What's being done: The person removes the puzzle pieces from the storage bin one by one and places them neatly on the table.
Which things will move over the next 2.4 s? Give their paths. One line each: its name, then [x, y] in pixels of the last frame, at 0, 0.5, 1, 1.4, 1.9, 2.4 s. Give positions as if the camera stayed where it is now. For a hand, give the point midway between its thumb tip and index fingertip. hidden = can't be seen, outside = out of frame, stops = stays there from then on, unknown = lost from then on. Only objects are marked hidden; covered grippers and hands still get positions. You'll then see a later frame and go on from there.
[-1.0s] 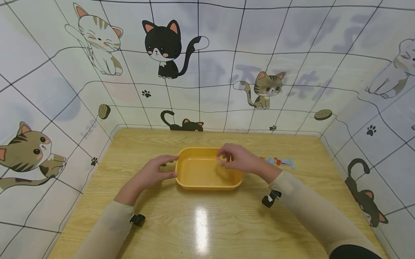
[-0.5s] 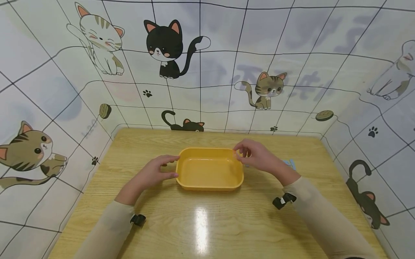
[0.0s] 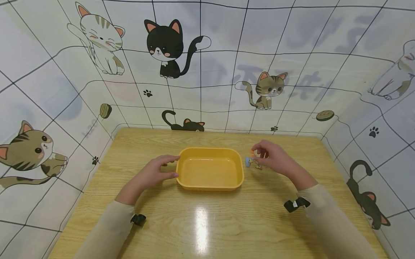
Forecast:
small orange puzzle piece: [253, 154] [269, 154] [284, 157] [295, 158] [300, 163] hidden
right hand: [256, 155] [271, 156] [286, 157] [297, 158] [302, 162] unknown

